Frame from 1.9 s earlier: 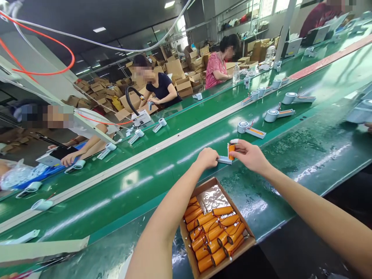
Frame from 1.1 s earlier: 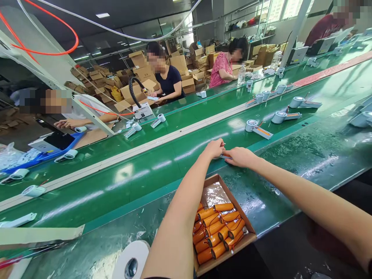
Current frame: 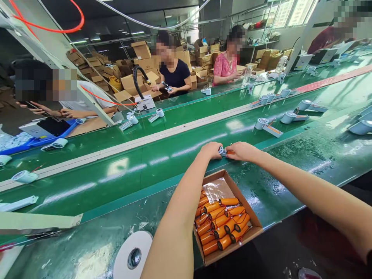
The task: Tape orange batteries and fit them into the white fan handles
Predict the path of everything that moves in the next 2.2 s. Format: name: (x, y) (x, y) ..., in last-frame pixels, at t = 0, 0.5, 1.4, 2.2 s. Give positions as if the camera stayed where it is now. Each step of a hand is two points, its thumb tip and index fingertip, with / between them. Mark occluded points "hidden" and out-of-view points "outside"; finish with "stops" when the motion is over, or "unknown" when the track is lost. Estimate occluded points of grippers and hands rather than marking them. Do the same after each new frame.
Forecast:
white fan handle: (226, 153) (229, 151) (223, 147) (233, 146)
orange battery: (230, 153) (233, 151) hidden (240, 146)
white tape roll: (134, 258) (134, 258) (135, 267) hidden
left hand: (221, 158)/(222, 150) (222, 158)/(224, 149) outside/(136, 270) unknown
right hand: (228, 155)/(227, 153) (230, 146)/(228, 151) (220, 143)/(218, 138) (228, 205)/(227, 202)

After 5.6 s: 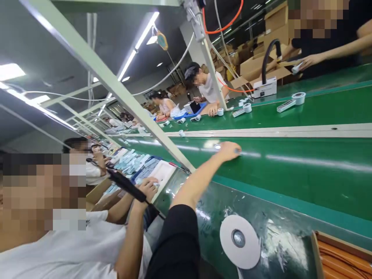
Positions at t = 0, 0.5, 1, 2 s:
white fan handle: hidden hidden (360, 179) outside

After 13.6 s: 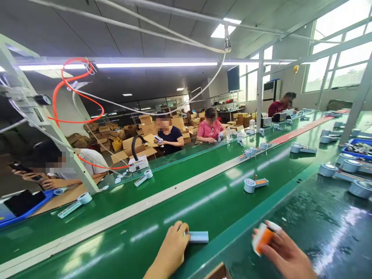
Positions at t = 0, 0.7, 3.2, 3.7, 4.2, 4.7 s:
white fan handle: (195, 236) (201, 233) outside stops
orange battery: (264, 239) (197, 227) hidden hidden hidden hidden
left hand: (179, 244)/(189, 244) (200, 224)/(201, 228) outside outside outside outside
right hand: (267, 245)/(263, 225) (214, 234)/(207, 230) unknown

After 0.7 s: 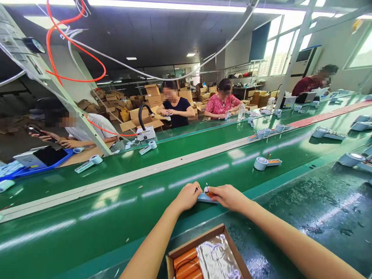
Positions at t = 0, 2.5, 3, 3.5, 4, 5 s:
white fan handle: (203, 198) (266, 223) stops
left hand: (201, 190)/(201, 193) outside outside outside outside outside/(107, 276)

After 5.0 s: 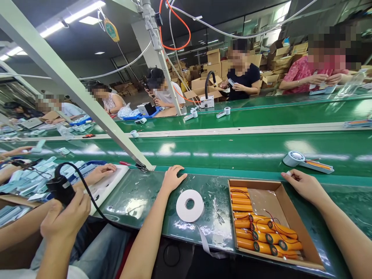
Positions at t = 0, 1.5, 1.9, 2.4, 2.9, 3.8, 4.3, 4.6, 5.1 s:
left hand: (186, 174)/(185, 170) (183, 178)/(189, 179) (183, 178)/(190, 179) (184, 178)/(192, 174) (189, 167)/(189, 170) (184, 161)/(186, 162) stops

